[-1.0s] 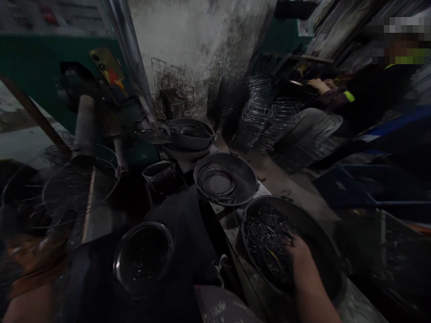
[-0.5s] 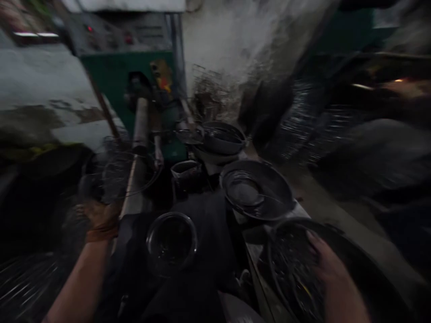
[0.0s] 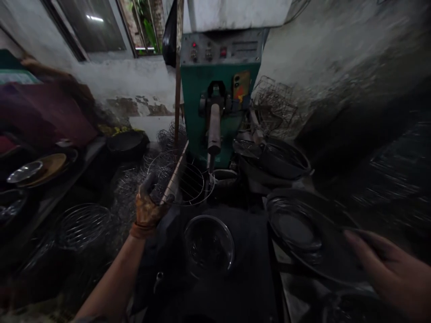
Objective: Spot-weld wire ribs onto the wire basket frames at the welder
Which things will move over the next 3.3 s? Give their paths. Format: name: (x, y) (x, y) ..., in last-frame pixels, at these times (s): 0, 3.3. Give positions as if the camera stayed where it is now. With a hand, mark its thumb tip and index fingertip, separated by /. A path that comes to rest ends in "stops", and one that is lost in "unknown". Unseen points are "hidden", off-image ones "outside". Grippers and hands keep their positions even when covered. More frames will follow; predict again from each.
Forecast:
round wire basket frame: (179, 179) (186, 205)
left hand: (171, 194)/(151, 174) (169, 204)/(161, 189)
right hand: (341, 233)/(339, 235) (205, 210)/(195, 206)

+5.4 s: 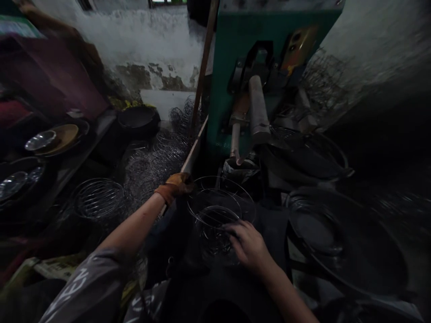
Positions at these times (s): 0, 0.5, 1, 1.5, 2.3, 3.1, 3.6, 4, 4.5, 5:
round wire basket frame: (221, 203) (218, 202) (218, 193) (219, 193) (221, 193) (218, 192) (218, 194) (230, 194) (225, 193) (228, 182)
left hand: (195, 188)/(191, 184) (197, 210)/(201, 202) (201, 198)/(202, 184) (198, 196)/(198, 175) (205, 195)/(209, 177) (206, 197)/(208, 176) (212, 203)/(214, 186) (215, 202)/(223, 187) (214, 200)/(213, 184) unknown
right hand: (232, 234)/(221, 230) (236, 215)/(230, 214) (239, 201)/(234, 202) (240, 201)/(237, 202) (229, 205)/(229, 200) (232, 198)/(227, 198) (232, 196)/(231, 197) (240, 198)/(238, 199) (237, 194)/(235, 196) (239, 183)/(238, 185)

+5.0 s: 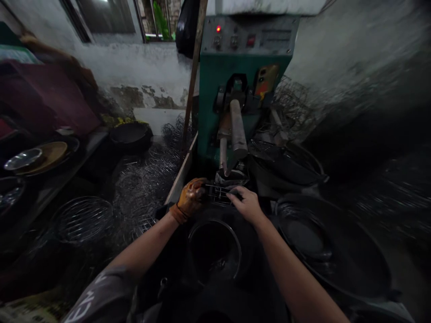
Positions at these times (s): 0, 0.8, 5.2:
round wire basket frame: (218, 193) (227, 183) (218, 181)
right hand: (228, 193)/(228, 196) (236, 183)/(233, 182) (239, 182)/(231, 179)

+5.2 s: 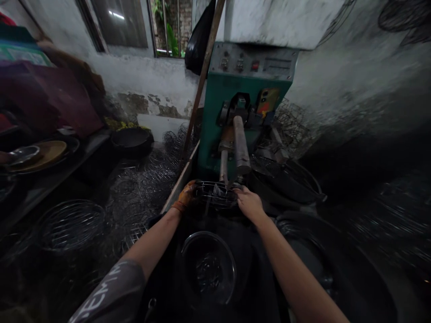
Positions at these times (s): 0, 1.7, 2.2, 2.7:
round wire basket frame: (217, 193) (222, 206) (223, 206) (221, 209)
left hand: (199, 195)/(201, 187) (209, 212)/(209, 206) unknown
right hand: (239, 196)/(230, 192) (237, 207)/(236, 208) (239, 203)/(237, 205) (236, 209)/(233, 211)

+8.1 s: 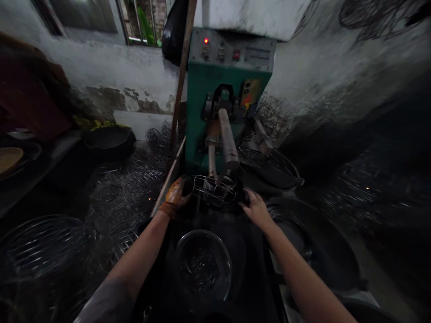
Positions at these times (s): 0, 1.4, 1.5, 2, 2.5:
left hand: (191, 190)/(191, 177) (197, 189)/(194, 175) (198, 189)/(194, 175) (201, 194)/(199, 173) (196, 194)/(193, 179)
right hand: (239, 199)/(237, 187) (226, 185)/(219, 181) (226, 185)/(219, 180) (237, 191)/(233, 178) (228, 188)/(223, 183)

